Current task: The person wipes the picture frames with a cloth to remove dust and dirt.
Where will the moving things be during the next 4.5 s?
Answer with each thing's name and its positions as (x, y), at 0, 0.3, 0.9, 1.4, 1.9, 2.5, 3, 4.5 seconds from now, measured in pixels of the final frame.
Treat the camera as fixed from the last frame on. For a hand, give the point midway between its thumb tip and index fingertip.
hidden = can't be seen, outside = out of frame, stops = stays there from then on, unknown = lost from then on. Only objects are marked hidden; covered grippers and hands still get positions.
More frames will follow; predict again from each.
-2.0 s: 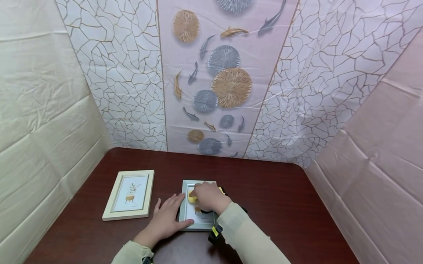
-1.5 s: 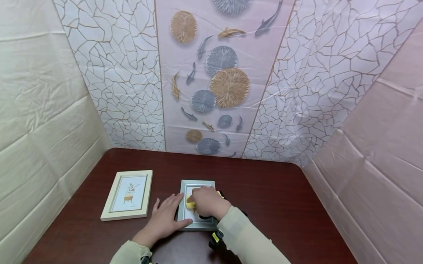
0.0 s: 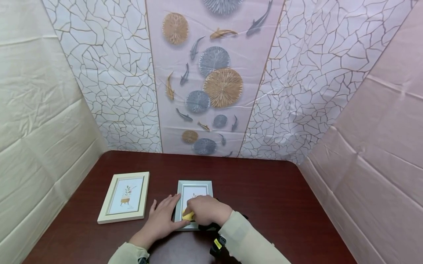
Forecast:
yellow and black cloth: (189, 217) (189, 217) (190, 219) (192, 219) (203, 212) (218, 212) (222, 219) (219, 220)
right hand: (192, 216) (192, 218) (193, 220) (195, 217) (207, 209) (221, 209) (225, 217) (225, 218)

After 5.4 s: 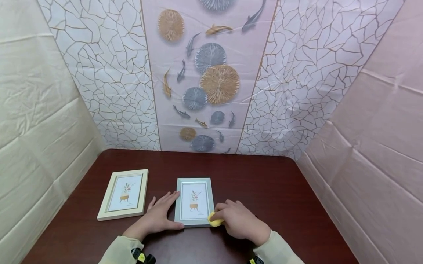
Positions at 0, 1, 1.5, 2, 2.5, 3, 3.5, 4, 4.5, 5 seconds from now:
light blue picture frame: (194, 202) (194, 202) (194, 202) (194, 200) (194, 200) (194, 197) (194, 197) (203, 196) (208, 196) (208, 196)
yellow and black cloth: (216, 221) (192, 223) (189, 223) (201, 250) (183, 253) (178, 248) (190, 246) (181, 245) (174, 242) (173, 240)
right hand: (220, 220) (198, 223) (194, 224) (194, 237) (187, 235) (193, 222) (214, 197) (223, 197) (227, 198) (227, 198)

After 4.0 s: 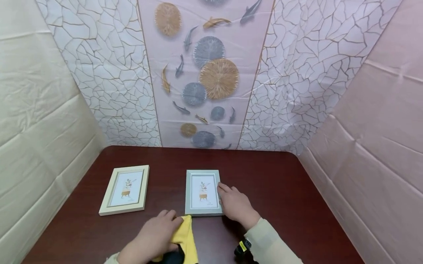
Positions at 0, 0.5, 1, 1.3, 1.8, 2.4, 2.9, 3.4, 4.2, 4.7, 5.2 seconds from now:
yellow and black cloth: (181, 241) (174, 237) (173, 235) (170, 234) (173, 226) (176, 220) (178, 211) (180, 202) (181, 196) (181, 195) (180, 199)
left hand: (186, 233) (193, 229) (193, 231) (190, 222) (194, 212) (194, 205) (195, 195) (195, 187) (195, 179) (196, 178) (194, 182)

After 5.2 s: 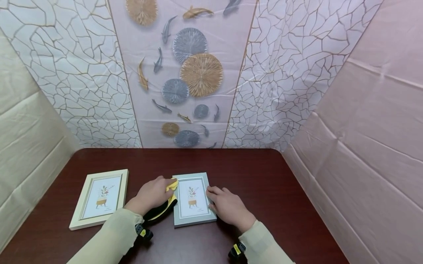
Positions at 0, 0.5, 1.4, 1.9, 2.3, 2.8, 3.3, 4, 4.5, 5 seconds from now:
yellow and black cloth: (163, 205) (163, 207) (160, 224) (159, 234) (159, 233) (160, 226) (159, 236) (161, 245) (170, 246) (186, 244)
left hand: (178, 185) (178, 187) (177, 201) (178, 211) (178, 210) (178, 204) (177, 214) (179, 223) (189, 223) (203, 224)
right hand: (211, 197) (211, 198) (211, 198) (212, 197) (215, 201) (214, 208) stops

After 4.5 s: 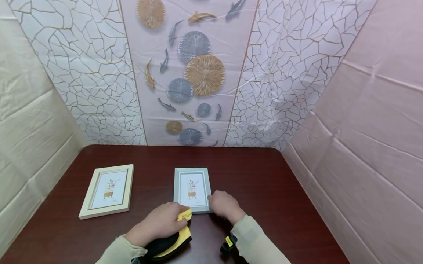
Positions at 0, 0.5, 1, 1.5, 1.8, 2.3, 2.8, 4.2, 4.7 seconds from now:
light blue picture frame: (192, 190) (193, 190) (192, 190) (192, 191) (194, 190) (213, 186) (234, 183) (260, 180) (260, 180)
yellow and black cloth: (174, 236) (189, 234) (180, 235) (164, 234) (158, 234) stops
left hand: (192, 215) (205, 216) (197, 214) (181, 211) (172, 210) (172, 213) (171, 213) (171, 214) (169, 216)
right hand: (215, 202) (216, 202) (216, 202) (214, 195) (216, 196) (234, 192) (254, 190) (280, 189) (254, 177)

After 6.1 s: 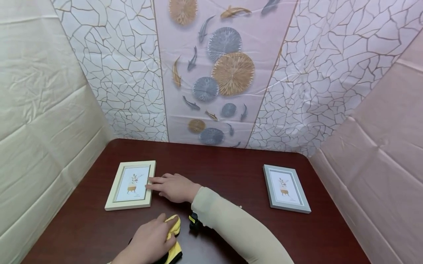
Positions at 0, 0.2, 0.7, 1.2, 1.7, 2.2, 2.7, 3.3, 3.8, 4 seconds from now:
cream picture frame: (132, 185) (133, 185) (162, 182) (197, 187) (215, 196) stops
yellow and black cloth: (167, 242) (167, 242) (167, 242) (167, 242) (169, 242) (169, 241) (183, 237) (182, 236) (184, 230) (185, 228)
left hand: (181, 227) (181, 228) (182, 227) (181, 226) (182, 224) (183, 222) (198, 217) (199, 215) (200, 211) (201, 208)
right hand: (158, 189) (160, 189) (188, 184) (221, 193) (236, 199) (233, 192) stops

